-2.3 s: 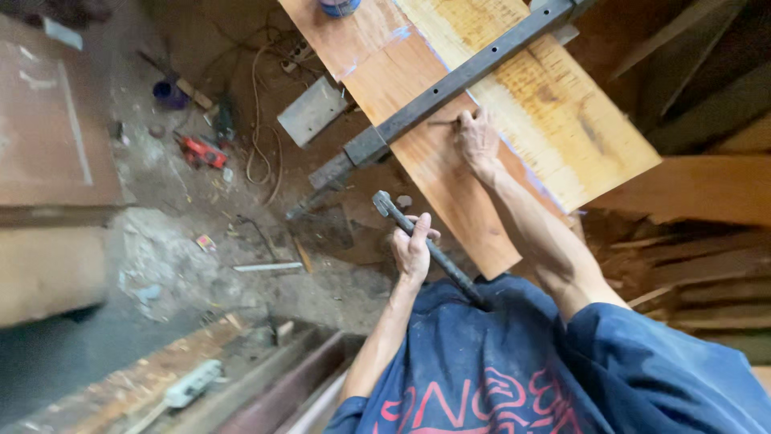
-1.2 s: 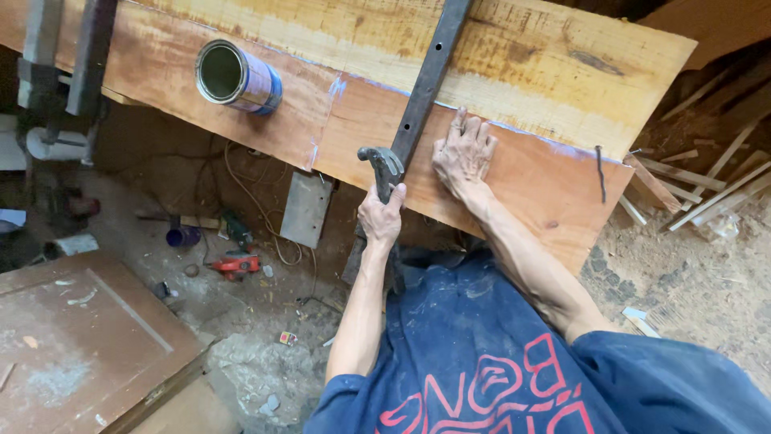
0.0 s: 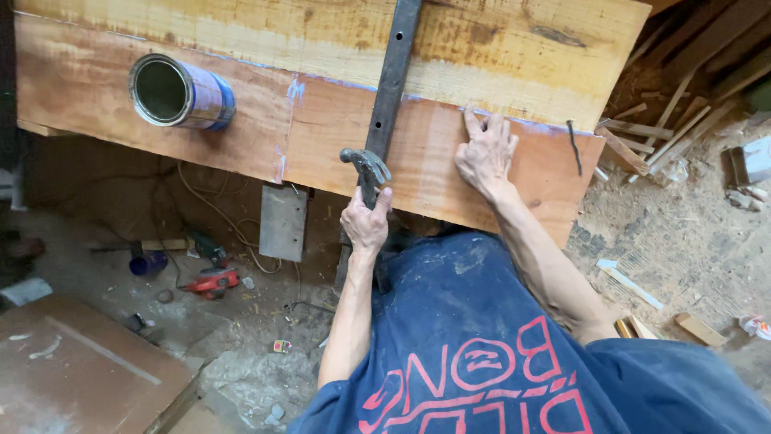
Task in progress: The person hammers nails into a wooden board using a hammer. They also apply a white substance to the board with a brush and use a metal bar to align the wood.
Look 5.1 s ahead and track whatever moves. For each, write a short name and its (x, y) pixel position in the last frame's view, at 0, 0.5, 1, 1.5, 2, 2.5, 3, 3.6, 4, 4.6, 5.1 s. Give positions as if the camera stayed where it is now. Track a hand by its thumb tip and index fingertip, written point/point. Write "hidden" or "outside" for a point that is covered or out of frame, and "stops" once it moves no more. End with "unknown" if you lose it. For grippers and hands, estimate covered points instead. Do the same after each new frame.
claw hammer: (371, 205) (345, 239) (332, 326) (326, 213) (415, 172) (329, 213) (307, 227) (302, 223) (295, 176) (313, 163) (301, 156)
left hand: (389, 186)/(382, 193) (342, 213)/(344, 217) (307, 308)/(311, 308) (313, 197)/(324, 188) (370, 190)/(377, 185) (274, 299)/(282, 287) (266, 351)/(275, 346) (238, 289)/(246, 286) (213, 219)/(221, 219) (178, 132)/(174, 123) (125, 80)/(122, 53)
right hand: (467, 147)/(467, 114) (383, 144)/(361, 118) (332, 130)/(310, 114) (373, 249)/(355, 218) (422, 199)/(432, 186) (332, 235)/(343, 223) (302, 239)/(316, 236) (292, 239)/(308, 237) (288, 201)/(303, 201) (299, 183)/(314, 191) (258, 108)/(289, 109)

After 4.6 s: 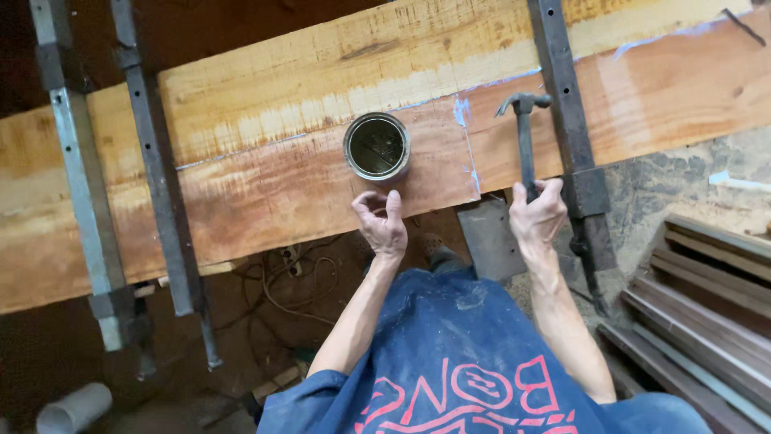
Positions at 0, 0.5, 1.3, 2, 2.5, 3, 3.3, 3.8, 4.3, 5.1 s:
open blue tin can: (377, 148) (367, 158) (307, 85) (318, 83) (318, 83) (319, 92) (319, 107) (344, 228) (460, 336) (462, 270)
left hand: (395, 191)/(377, 190) (338, 164)/(326, 144) (296, 92)/(272, 91) (304, 168)/(293, 164) (266, 189)/(262, 186) (248, 228)/(248, 228) (248, 229)/(248, 228) (252, 251)/(251, 247) (407, 306)/(405, 303) (458, 297)/(455, 292)
right hand: (517, 186)/(536, 187) (435, 147)/(468, 131) (417, 128)/(434, 101) (368, 147)/(378, 118) (308, 163)/(311, 133) (302, 125)/(300, 98) (310, 145)/(319, 139) (337, 269)/(340, 258) (454, 370)/(460, 362) (450, 280)/(457, 280)

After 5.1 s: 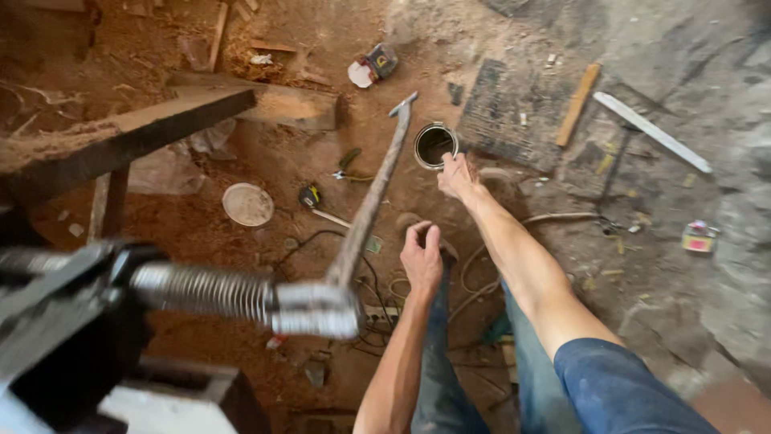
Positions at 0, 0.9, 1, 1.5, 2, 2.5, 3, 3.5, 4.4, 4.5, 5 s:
open blue tin can: (436, 146) (419, 129) (419, 129) (419, 129) (419, 129) (419, 129) (419, 129) hidden hidden hidden hidden
left hand: (433, 228)/(429, 223) (346, 382)/(344, 362) (316, 404)/(315, 383) outside outside outside outside outside outside outside outside
right hand: (440, 176)/(446, 161) (392, 325)/(433, 308) (276, 375)/(315, 365) outside/(80, 391) outside outside outside outside outside outside outside

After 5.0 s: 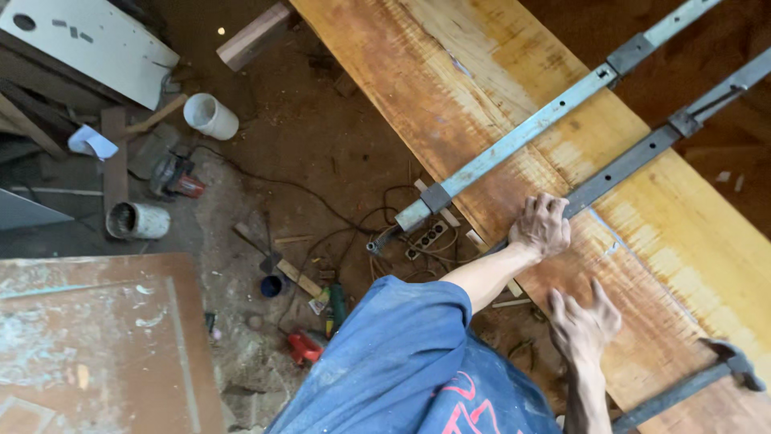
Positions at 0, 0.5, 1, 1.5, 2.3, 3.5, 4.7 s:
claw hammer: (687, 388) (694, 383) (637, 307) (413, 204) (339, 68) outside outside
left hand: (565, 220)/(564, 201) (555, 259)/(560, 229) (425, 323)/(424, 310) (305, 409)/(300, 417) (224, 224)/(241, 228) outside outside
right hand: (552, 300)/(562, 292) (612, 364)/(625, 362) (586, 363)/(613, 371) (388, 267)/(410, 251) (322, 112)/(330, 101) outside outside

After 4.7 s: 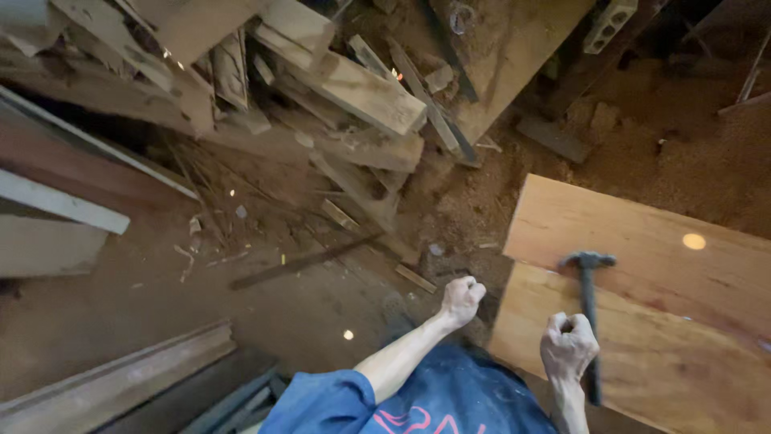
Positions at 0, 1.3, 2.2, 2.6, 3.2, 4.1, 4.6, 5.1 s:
thin wooden stick: hidden hidden (524, 130) (512, 280) (607, 411) (770, 393) outside outside
left hand: (478, 286)/(474, 295) (408, 131)/(403, 129) (439, 144)/(448, 142) (456, 238)/(460, 236) (610, 419)/(614, 410) (763, 381)/(761, 375) outside outside
right hand: (560, 311)/(562, 328) (401, 43)/(405, 46) (536, 125)/(548, 117) (583, 334)/(592, 333) outside outside outside outside

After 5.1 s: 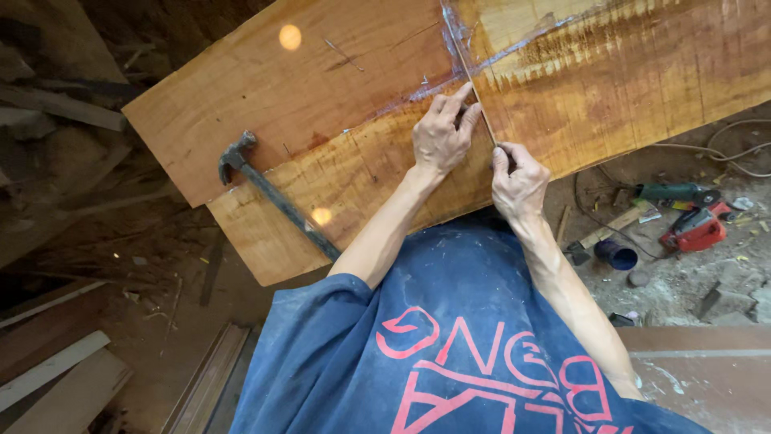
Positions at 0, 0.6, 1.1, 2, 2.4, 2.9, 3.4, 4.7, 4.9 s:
thin wooden stick: (471, 82) (468, 78) (468, 75) (466, 53) (462, 48) (461, 46) (462, 45) (523, 139) (520, 153)
left hand: (479, 108)/(470, 83) (479, 103)/(467, 77) (475, 99)/(465, 80) (447, 105)/(440, 94) (447, 104)/(441, 93) (452, 104)/(446, 94) (451, 98)/(446, 88) (455, 123)/(452, 119) (447, 136)/(450, 133)
right hand: (498, 148)/(499, 145) (490, 142)/(493, 134) (490, 137)/(492, 130) (478, 78)/(485, 76) (470, 78)/(476, 77) (470, 79)/(476, 79) (472, 72)/(478, 75) (461, 128)/(463, 123) (458, 145)/(460, 140)

